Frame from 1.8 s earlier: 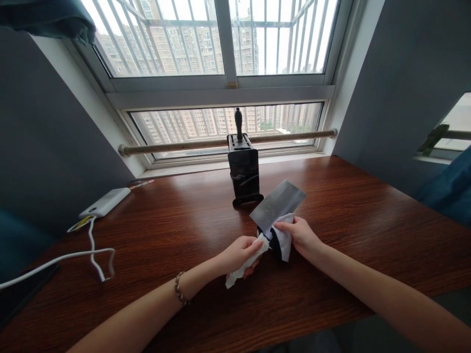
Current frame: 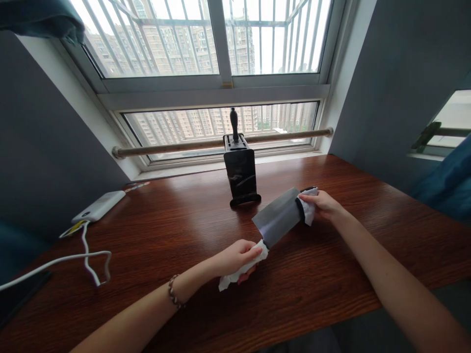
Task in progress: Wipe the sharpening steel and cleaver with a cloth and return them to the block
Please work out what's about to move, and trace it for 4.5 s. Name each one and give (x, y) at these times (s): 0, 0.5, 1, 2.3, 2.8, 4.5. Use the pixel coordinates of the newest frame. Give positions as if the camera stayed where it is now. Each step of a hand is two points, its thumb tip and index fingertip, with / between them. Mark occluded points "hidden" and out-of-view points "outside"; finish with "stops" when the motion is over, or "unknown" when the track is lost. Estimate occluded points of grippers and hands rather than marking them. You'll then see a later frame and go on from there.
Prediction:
steel cleaver with white-wrapped handle: (276, 221) (282, 225) (284, 213) (279, 223) (284, 217) (289, 235)
black and white cloth: (306, 206) (315, 201) (262, 245) (306, 183) (256, 241) (294, 211)
left hand: (264, 248)/(259, 262) (265, 253)/(258, 266) (265, 255)/(257, 263) (264, 248)/(258, 265) (265, 258)/(256, 266) (267, 259)/(259, 271)
right hand: (299, 197)/(302, 195) (308, 189)/(312, 187) (275, 243)/(268, 245) (314, 192)/(308, 182) (262, 262)/(258, 253) (279, 202)/(292, 208)

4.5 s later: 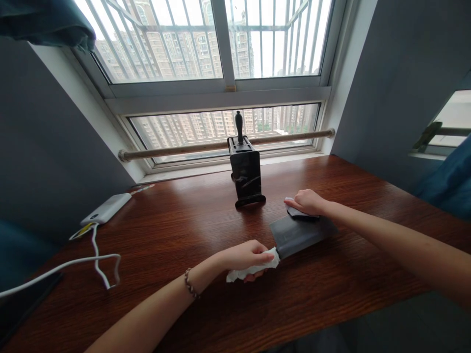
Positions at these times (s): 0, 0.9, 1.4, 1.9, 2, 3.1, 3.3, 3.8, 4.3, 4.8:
steel cleaver with white-wrapped handle: (296, 234) (294, 224) (295, 226) (290, 222) (288, 220) (281, 212) stops
black and white cloth: (299, 211) (319, 199) (319, 199) (323, 207) (322, 207) (290, 245) (290, 247) (301, 225) (316, 209) (317, 208)
left hand: (275, 258)/(268, 270) (274, 253)/(267, 266) (276, 253)/(267, 267) (274, 249)/(268, 264) (274, 247)/(269, 262) (273, 241)/(268, 257) stops
right hand: (285, 202)/(297, 208) (325, 186)/(317, 195) (314, 197)/(313, 204) (314, 199)/(312, 201) (313, 199)/(313, 200) (284, 231)/(282, 228) (283, 236)/(280, 230) (293, 214)/(295, 210) (310, 198)/(314, 197) (311, 197)/(315, 196)

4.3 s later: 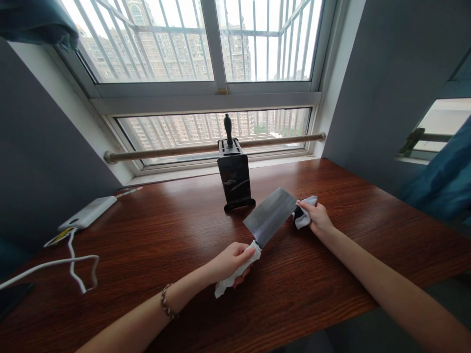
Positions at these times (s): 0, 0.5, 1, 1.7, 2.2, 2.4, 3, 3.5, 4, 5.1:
black and white cloth: (303, 213) (305, 212) (308, 205) (276, 242) (278, 252) (286, 239) (302, 218) (301, 216) (292, 225) (303, 218)
right hand: (298, 202)/(302, 201) (298, 201)/(304, 200) (318, 192)/(317, 195) (276, 224)/(271, 224) (272, 231)/(270, 230) (279, 219)/(279, 219) (297, 201)/(299, 201) (298, 199)/(300, 201) (288, 208)/(289, 207) (296, 202)/(300, 202)

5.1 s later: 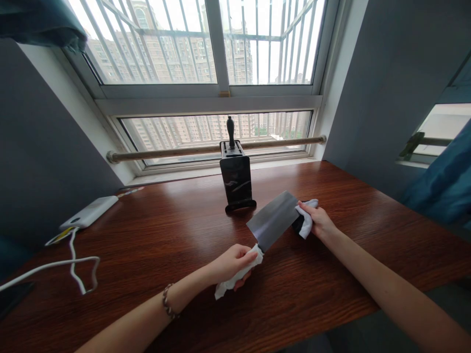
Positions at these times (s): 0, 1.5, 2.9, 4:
steel cleaver with white-wrapped handle: (270, 224) (281, 232) (276, 225) (260, 213)
black and white cloth: (305, 220) (317, 213) (316, 206) hidden
left hand: (259, 252)/(254, 268) (261, 261)/(253, 275) (257, 254)/(252, 270) (252, 245)/(251, 261)
right hand: (298, 203)/(301, 204) (303, 202)/(304, 204) (318, 189)/(316, 194) unknown

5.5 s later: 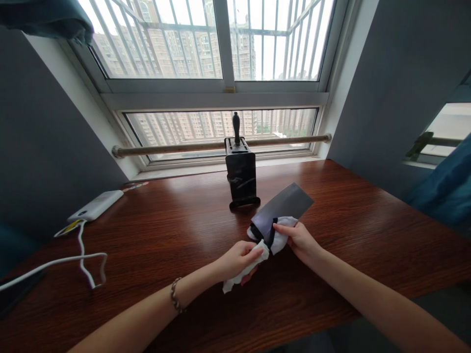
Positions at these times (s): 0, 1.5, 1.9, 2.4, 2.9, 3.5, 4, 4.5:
steel cleaver with white-wrapped handle: (277, 214) (274, 210) (271, 209) (282, 216) (280, 221) (278, 216) (267, 207) (247, 212)
black and white cloth: (277, 236) (271, 245) (273, 246) (274, 243) (301, 216) (307, 210) (294, 218) hidden
left hand: (264, 249)/(259, 263) (261, 249)/(257, 264) (260, 247)/(256, 261) (267, 254)/(261, 267) (267, 251)/(262, 265) (231, 216)/(260, 240) (230, 211)/(231, 214) (200, 185)/(195, 187)
right hand: (275, 226)/(275, 221) (265, 240)/(265, 234) (267, 241)/(267, 235) (271, 232)/(272, 226) (296, 203)/(300, 201) (303, 199)/(306, 198) (295, 207)/(295, 209) unknown

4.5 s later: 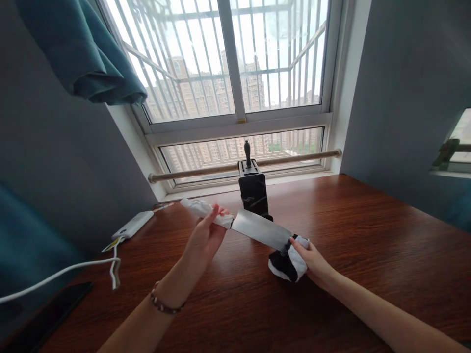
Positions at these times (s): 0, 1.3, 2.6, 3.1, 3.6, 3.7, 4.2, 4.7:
steel cleaver with white-wrapped handle: (255, 227) (217, 147) (240, 148) stops
black and white cloth: hidden (294, 253) (297, 250) (296, 248) (298, 237) (301, 235) (304, 248) (366, 227)
left hand: (217, 205)/(214, 207) (208, 137)/(199, 139) (241, 126)/(235, 127) (247, 144)/(244, 148) unknown

